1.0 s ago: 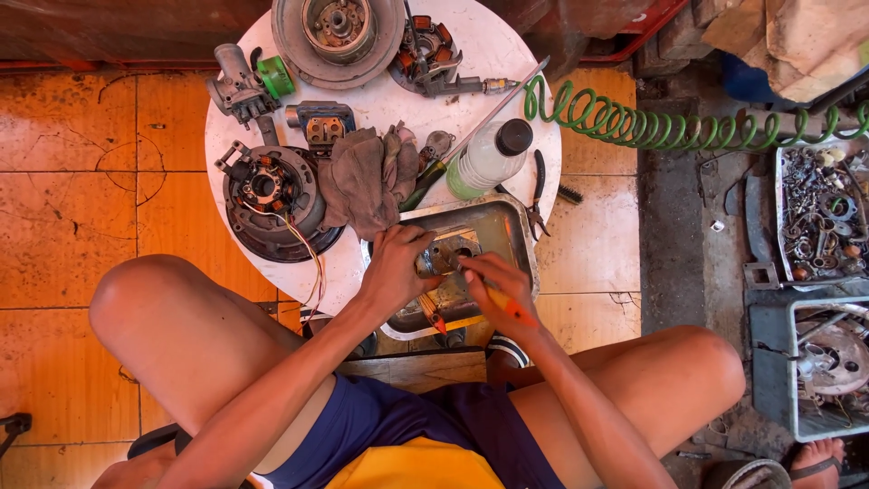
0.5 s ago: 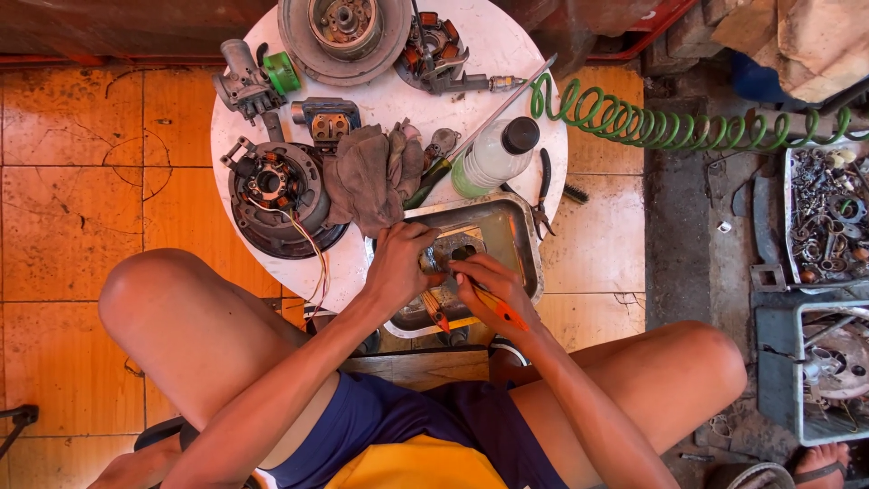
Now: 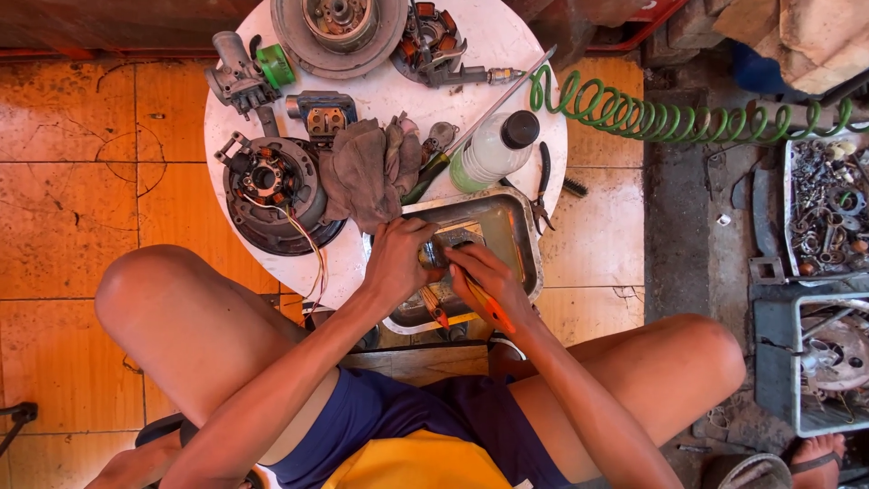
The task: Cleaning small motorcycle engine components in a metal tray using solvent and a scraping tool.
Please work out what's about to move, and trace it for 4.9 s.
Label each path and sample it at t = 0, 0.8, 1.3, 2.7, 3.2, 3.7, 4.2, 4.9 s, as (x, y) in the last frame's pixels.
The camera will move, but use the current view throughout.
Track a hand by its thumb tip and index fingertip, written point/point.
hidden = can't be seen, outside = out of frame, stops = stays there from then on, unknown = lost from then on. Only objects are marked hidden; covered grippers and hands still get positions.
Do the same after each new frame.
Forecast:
yellow and orange scraping tool: (483, 297) (491, 296) (503, 301) (498, 298) (500, 298) (501, 295) (490, 296) (493, 296)
right hand: (452, 265)/(443, 252) (461, 264)/(449, 252) (469, 276)/(456, 269) (461, 273)/(446, 267) (464, 275)/(450, 266) (464, 266)/(452, 258) stops

